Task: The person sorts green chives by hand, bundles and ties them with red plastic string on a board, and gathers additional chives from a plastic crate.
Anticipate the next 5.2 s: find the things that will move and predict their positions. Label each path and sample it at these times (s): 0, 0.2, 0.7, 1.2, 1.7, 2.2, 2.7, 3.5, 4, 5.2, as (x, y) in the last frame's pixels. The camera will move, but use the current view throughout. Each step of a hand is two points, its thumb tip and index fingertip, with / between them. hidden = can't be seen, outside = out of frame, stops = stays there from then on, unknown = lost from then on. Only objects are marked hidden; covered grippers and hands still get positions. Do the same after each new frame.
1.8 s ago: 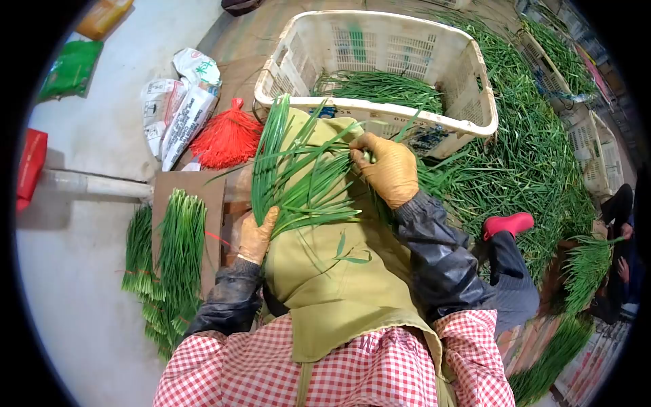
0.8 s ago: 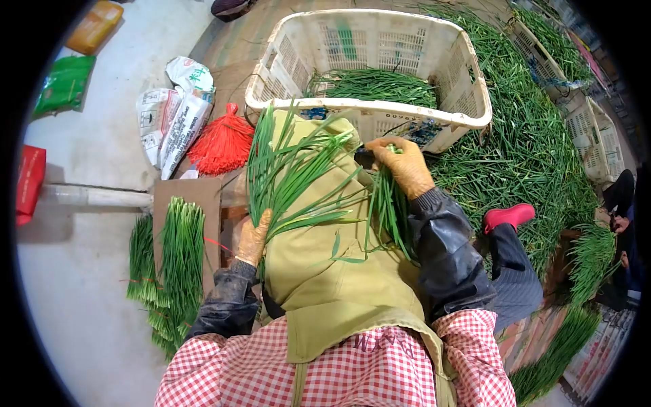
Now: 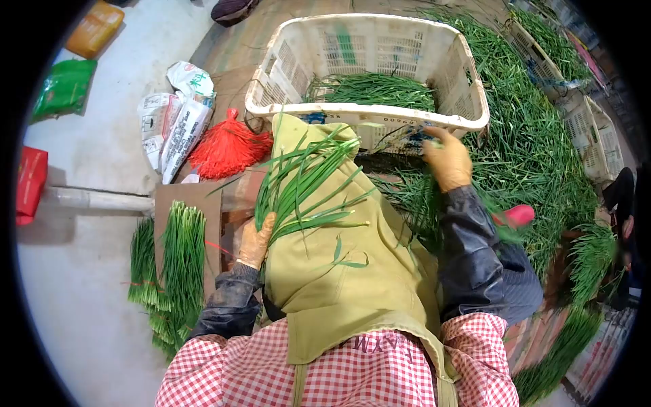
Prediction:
thick bunch of green chives: (427, 203) (386, 202) (382, 199) (390, 209) (441, 193) (371, 192) (446, 199) (451, 212) (437, 233) (425, 225)
loose handful of green chives: (303, 183) (303, 185) (306, 189) (307, 188) (301, 184) (303, 185) (266, 157) (297, 210) (309, 210) (302, 201)
left hand: (271, 214)/(274, 216) (272, 215)/(274, 216) (275, 214)/(277, 217) (276, 214)/(277, 218) (276, 216)/(277, 217) (278, 215)/(278, 216) (220, 138)/(219, 130) (240, 268)/(244, 230) (263, 276)/(259, 228) (265, 266)/(258, 226)
right hand: (426, 143)/(428, 133) (357, 146)/(355, 141) (375, 143)/(369, 143) (371, 156)/(366, 152) (477, 158)/(475, 157) (360, 142)/(353, 138) (485, 165)/(484, 169) (484, 169)/(483, 173) (438, 200)/(431, 188) (418, 186)/(408, 174)

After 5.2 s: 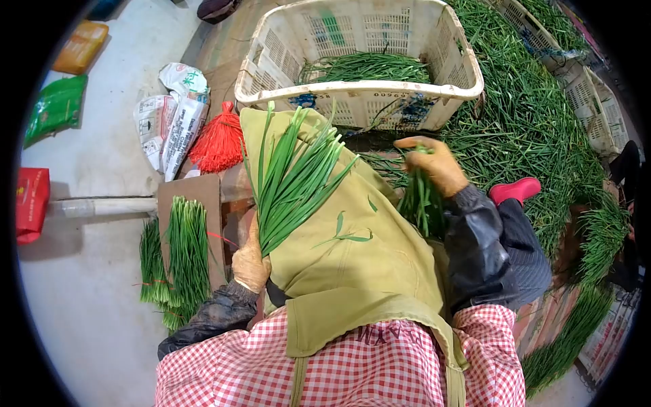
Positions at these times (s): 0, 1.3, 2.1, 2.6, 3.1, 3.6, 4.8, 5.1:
thick bunch of green chives: (421, 198) (420, 187) (406, 180) (370, 181) (408, 171) (386, 182) (372, 169) (355, 171)
loose handful of green chives: (295, 183) (299, 181) (298, 178) (300, 178) (299, 177) (298, 170) (300, 170) (294, 177)
left hand: (263, 252)/(252, 212) (274, 246)/(256, 212) (279, 245)/(258, 210) (281, 244)/(258, 210) (276, 246)/(257, 213) (273, 244)/(256, 210) (282, 243)/(260, 209) (280, 238)/(258, 204)
right hand: (410, 158)/(399, 147) (352, 235)/(360, 219) (419, 149)/(431, 148) (346, 138)/(345, 142) (432, 130)/(433, 132) (363, 141)/(364, 142) (351, 105)/(346, 100) (327, 113)/(327, 115)

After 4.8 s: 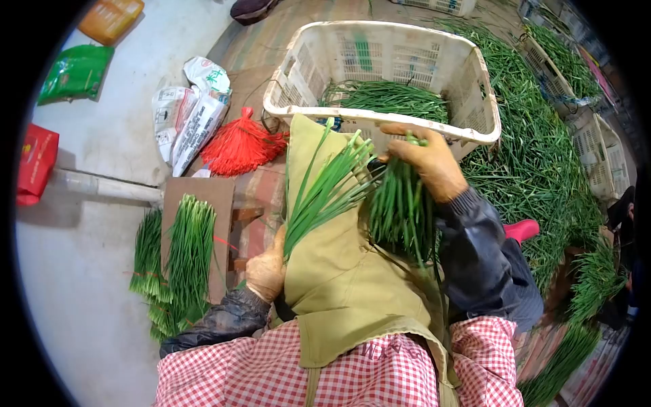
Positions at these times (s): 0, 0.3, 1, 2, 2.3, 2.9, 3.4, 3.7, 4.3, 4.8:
thick bunch of green chives: (401, 203) (383, 202) (414, 199) (510, 193) (477, 189) (336, 247) (375, 225) (380, 224) (379, 215) (400, 225)
left hand: (296, 259)/(279, 223) (296, 255)/(280, 219) (343, 199)/(359, 145) (367, 173)/(359, 161) (485, 89)/(511, 105) (332, 176)/(380, 189) (374, 133)/(406, 151) (386, 166)/(416, 183) (386, 161)/(415, 178) (408, 152)/(434, 171)
right hand: (392, 142)/(386, 135) (366, 145)/(363, 146) (423, 149)/(427, 151) (544, 148)/(548, 147) (534, 138)/(528, 133) (410, 150)/(392, 143) (433, 147)/(421, 141) (430, 151)/(417, 149) (402, 268)/(404, 259) (479, 185)/(476, 188)

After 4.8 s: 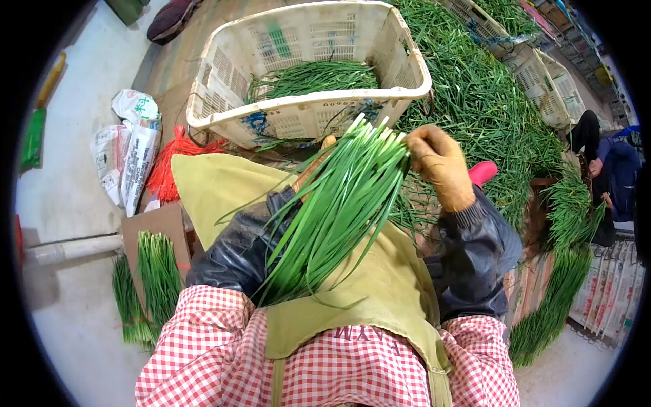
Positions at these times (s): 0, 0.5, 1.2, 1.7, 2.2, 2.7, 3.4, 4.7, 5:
thick bunch of green chives: (338, 203) (338, 206) (388, 178) outside (330, 85) (337, 84) (320, 94) (321, 91) (315, 91)
left hand: (327, 127)/(360, 139) (335, 137)/(366, 147) (335, 169)/(363, 179) (325, 65)/(411, 106) (321, 136)/(341, 135) (339, 134)/(354, 135) (335, 155)/(293, 119) (328, 146)/(344, 147) (319, 145)/(342, 144)
right hand: (412, 140)/(410, 144) (420, 129)/(412, 122) (477, 130)/(471, 125) (400, 12)/outside (324, 163)/(307, 146) (393, 110)/(383, 110) (328, 113)/(320, 115) (372, 76)/(377, 76) (362, 79)/(365, 75)

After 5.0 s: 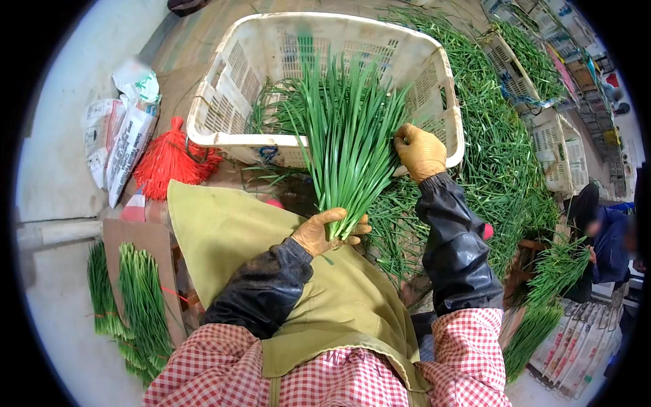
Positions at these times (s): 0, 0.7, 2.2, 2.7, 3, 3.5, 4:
thick bunch of green chives: (346, 142) (353, 153) (352, 148) (355, 151) (356, 166) (342, 311) (381, 286)
left hand: (340, 211)/(362, 209) (342, 209)/(363, 210) (348, 202)/(367, 205) (361, 217)/(372, 216) (354, 220)/(359, 220) (282, 277)/(303, 270) (361, 219)/(400, 210)
right hand: (400, 139)/(403, 134) (368, 217)/(362, 219) (363, 217)/(369, 219) (339, 252)/(345, 253) (437, 237)/(434, 221) (253, 215)/(231, 222) (394, 261)/(364, 253)

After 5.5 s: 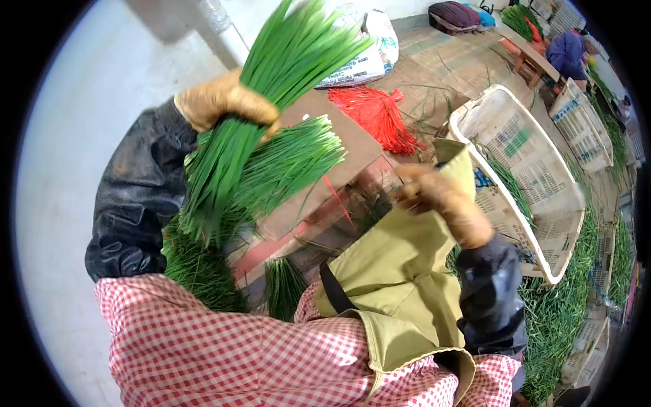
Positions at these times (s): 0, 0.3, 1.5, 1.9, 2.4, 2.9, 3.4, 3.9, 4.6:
thick bunch of green chives: (254, 102) (280, 163) (289, 164) (295, 169) (296, 168) (293, 169) stops
red plastic string: (336, 196) (336, 196) (336, 196) (336, 196) (320, 180) (305, 163) (284, 123) (291, 124) (294, 129)
left hand: (271, 121)/(292, 104) (287, 172)/(295, 167) (315, 160)/(298, 124) (303, 168)/(300, 124) (303, 168)/(300, 124) (304, 169)/(299, 126) (305, 161)/(304, 136) (296, 134)/(289, 136) (299, 136)/(298, 136)
right hand: (425, 177)/(403, 173) (312, 174)/(307, 193) (312, 145)/(305, 162) (351, 169)/(356, 164) (337, 189)/(332, 184) (312, 177)/(317, 173) (298, 131)/(301, 127) (297, 130)/(302, 129) (299, 133)/(306, 132)

